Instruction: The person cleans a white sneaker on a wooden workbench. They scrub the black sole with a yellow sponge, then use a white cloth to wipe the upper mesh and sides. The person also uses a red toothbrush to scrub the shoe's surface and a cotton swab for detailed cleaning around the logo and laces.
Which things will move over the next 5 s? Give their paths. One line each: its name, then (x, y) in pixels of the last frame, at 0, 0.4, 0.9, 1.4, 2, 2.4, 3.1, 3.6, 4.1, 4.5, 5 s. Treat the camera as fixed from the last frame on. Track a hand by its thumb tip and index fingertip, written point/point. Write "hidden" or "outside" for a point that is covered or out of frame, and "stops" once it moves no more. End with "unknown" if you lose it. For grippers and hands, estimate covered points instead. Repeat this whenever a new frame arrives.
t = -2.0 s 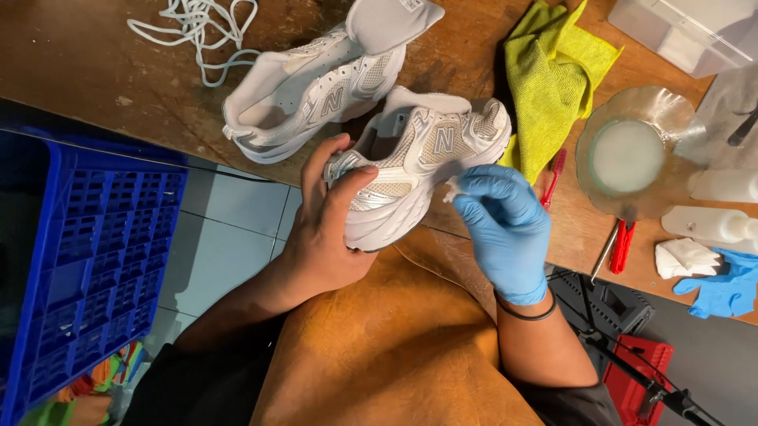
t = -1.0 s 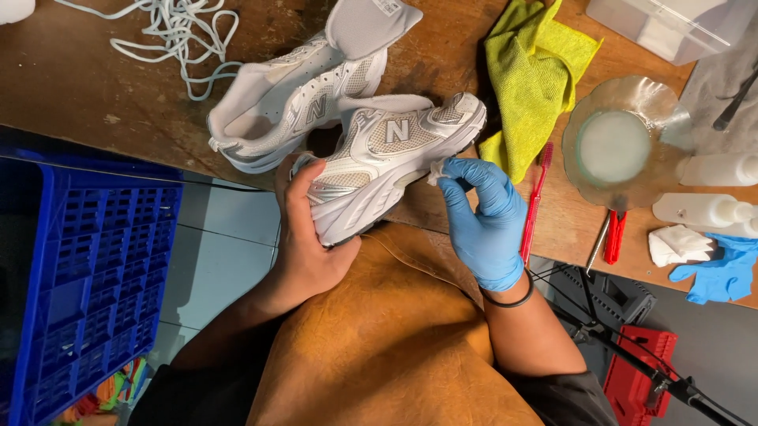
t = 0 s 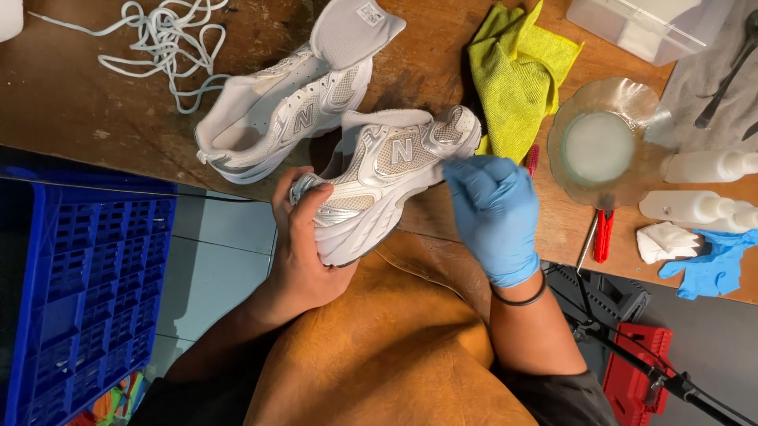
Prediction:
white New Balance sneaker: (384, 175) (387, 176) (387, 175) (387, 177) (380, 176) (361, 185) (354, 192) (349, 188) (347, 188) (345, 185) (342, 184)
small white cotton wad: hidden hidden hidden (454, 169) (462, 158) hidden hidden (460, 153) (437, 170) (453, 150) (443, 156)
left hand: (357, 235)/(328, 186) (358, 234)/(332, 188) (361, 234)/(330, 186) (362, 234)/(332, 185) (350, 233)/(321, 183) (325, 246)/(294, 188) (319, 240)/(286, 199) (314, 235)/(279, 193) (312, 235)/(277, 191) (311, 231)/(274, 186) (311, 231)/(271, 186)
right hand: (457, 167)/(446, 166) (466, 156)/(461, 159) (446, 185)/(429, 183) (475, 161)/(458, 161) (470, 160)/(459, 161) (447, 181)/(427, 178) (436, 183)/(423, 189) (468, 149)/(465, 152) (448, 172)/(437, 177) (465, 144)/(455, 152) (452, 161)/(443, 165)

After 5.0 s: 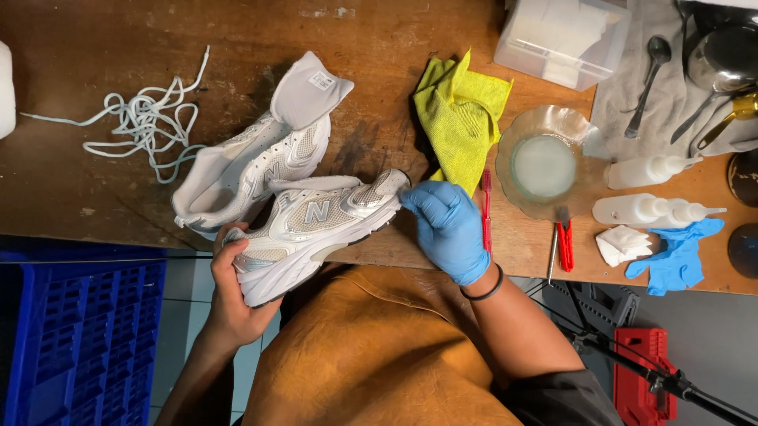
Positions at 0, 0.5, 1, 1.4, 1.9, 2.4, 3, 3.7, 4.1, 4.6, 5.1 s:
white New Balance sneaker: (311, 231) (321, 239) (401, 240) (409, 250) (390, 230) (375, 219) (375, 224) (374, 224) (377, 224) (371, 225) (364, 226)
small white cotton wad: (400, 195) (416, 188) (513, 234) (485, 267) (467, 257) (424, 271) (419, 271) (410, 291) (458, 257) (442, 261) (412, 275)
left hand: (287, 278)/(244, 241) (290, 277)/(252, 251) (366, 233)/(311, 205) (437, 272)/(359, 239) (429, 296)/(402, 273) (402, 288)/(387, 278) (391, 292)/(393, 291) (398, 298)/(387, 291) (398, 298)/(386, 291) (393, 309)/(374, 293) (380, 306)/(373, 303)
right hand: (409, 198)/(402, 203) (424, 180)/(422, 189) (521, 225)/(512, 219) (491, 273)/(489, 259) (466, 242)/(486, 242) (427, 274)/(435, 266) (428, 270)/(428, 269) (416, 293)/(416, 292) (460, 247)/(459, 258) (453, 256)/(450, 261) (419, 275)/(423, 270)

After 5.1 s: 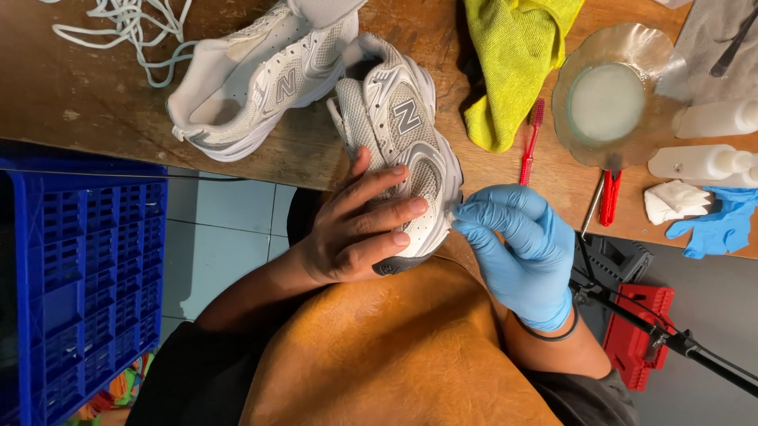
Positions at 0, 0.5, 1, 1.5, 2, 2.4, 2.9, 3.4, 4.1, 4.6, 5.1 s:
white New Balance sneaker: (400, 151) (407, 148) (409, 147) (409, 139) (402, 140) (389, 132) (417, 145) (409, 142) (398, 139) (391, 146) (386, 152)
small white cotton wad: (450, 214) (439, 233) (433, 240) (434, 237) (576, 159) hidden hidden hidden hidden hidden hidden
translucent plastic squeeze bottle: (718, 120) (718, 120) (718, 120) (718, 120) (718, 120) (718, 120) (718, 120) (718, 120) (738, 115) outside outside
left hand: (411, 247)/(406, 243) (420, 239)/(416, 239) (425, 235)/(424, 236) (424, 229)/(429, 231) (414, 220)/(409, 222) (391, 215)/(364, 210) (411, 222)/(386, 213) (407, 222)/(378, 209) (397, 218)/(367, 202) (392, 224)/(359, 211) (388, 228)/(352, 213)
right hand: (458, 215)/(464, 210) (449, 235)/(453, 232) (446, 242)/(446, 239) (448, 239)/(442, 237) (598, 146)/(583, 160) outside outside outside outside outside outside

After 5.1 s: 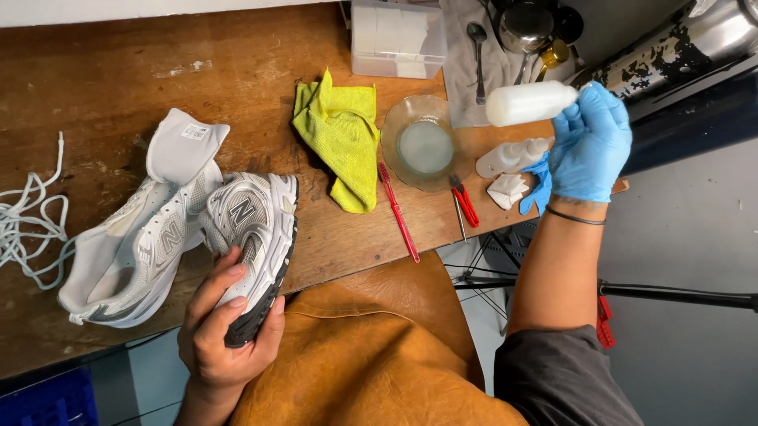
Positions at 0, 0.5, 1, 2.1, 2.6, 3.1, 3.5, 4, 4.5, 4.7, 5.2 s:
white New Balance sneaker: (251, 248) (256, 241) (253, 247) (289, 242) (286, 241) (278, 235) (275, 225) (266, 223) (274, 220) (275, 219) (281, 215)
small white cotton wad: hidden hidden hidden (335, 293) (338, 293) (331, 291) (331, 275) (315, 286) (327, 276) (322, 285) (327, 249)
translucent plastic squeeze bottle: (528, 103) (498, 126) (486, 134) stops
left hand: (282, 304)/(238, 304) (289, 294)/(226, 273) (308, 303)/(264, 276) (344, 301)/(320, 273) (336, 300)/(318, 275) (325, 291)/(312, 275) (316, 279)/(304, 274) (307, 277)/(293, 276) (309, 278)/(299, 279) (314, 275)/(302, 277) (316, 279)/(306, 273)
right hand: (588, 88)/(593, 89) (534, 95)/(529, 97) unknown

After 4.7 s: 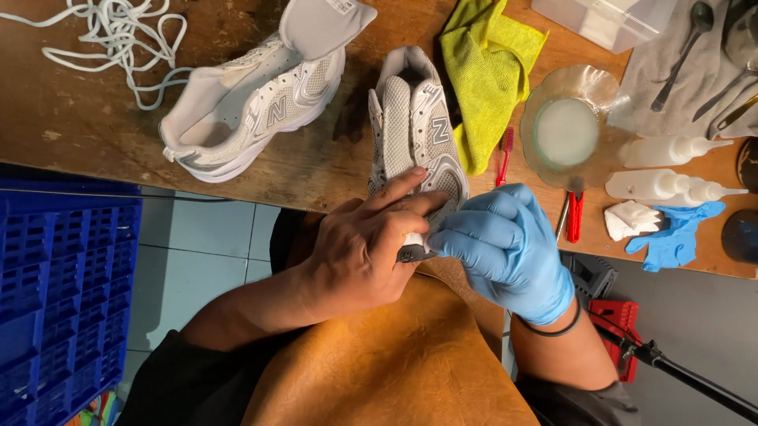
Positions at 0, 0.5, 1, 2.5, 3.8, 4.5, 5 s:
white New Balance sneaker: (416, 151) (421, 149) (417, 149) (428, 151) (434, 155) (430, 146) (418, 148)
small white cotton wad: (428, 244) (451, 209) (439, 209) (449, 207) (446, 214) (474, 193) (456, 198)
left hand: (427, 231)/(419, 229) (422, 234)/(424, 226) (427, 230)/(415, 224) (442, 241)/(412, 225) (446, 235)/(432, 220) (448, 230)/(440, 181) (441, 229)/(435, 195)
right hand: (469, 230)/(434, 235) (487, 216)/(457, 221) (478, 210)/(445, 212) (482, 204)/(457, 201) (473, 223)/(448, 225) (483, 197)/(485, 203) (465, 204)/(466, 196)

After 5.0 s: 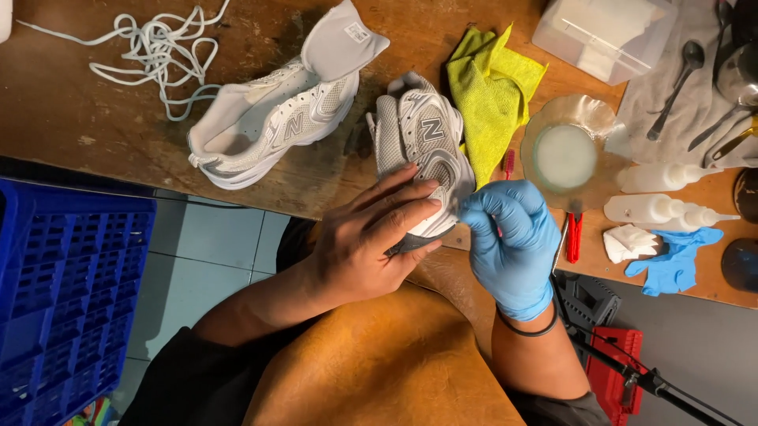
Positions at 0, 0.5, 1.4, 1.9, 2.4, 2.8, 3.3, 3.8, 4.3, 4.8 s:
white New Balance sneaker: (422, 160) (425, 157) (402, 160) (389, 170) (398, 168) (397, 164) (402, 164) (406, 159) (402, 154) (402, 161)
small white cotton wad: (456, 208) (427, 236) (472, 208) (420, 223) (413, 234) (411, 236) (425, 222) (421, 226) (410, 241) (433, 209)
left hand: (441, 236)/(436, 202) (428, 237)/(436, 209) (402, 234)/(395, 211) (394, 240)/(381, 210) (402, 238)/(395, 213) (400, 238)/(396, 211) (404, 235)/(401, 209) (411, 233)/(408, 204) (394, 228)/(406, 202) (405, 232)/(401, 208)
right hand: (464, 214)/(465, 207) (443, 242)/(443, 229) (482, 197)/(478, 211) (424, 223)/(424, 219) (426, 233)/(424, 231) (426, 231)/(422, 230) (436, 223)/(432, 224) (434, 235)/(422, 234) (432, 236)/(420, 235) (440, 202)/(434, 203)

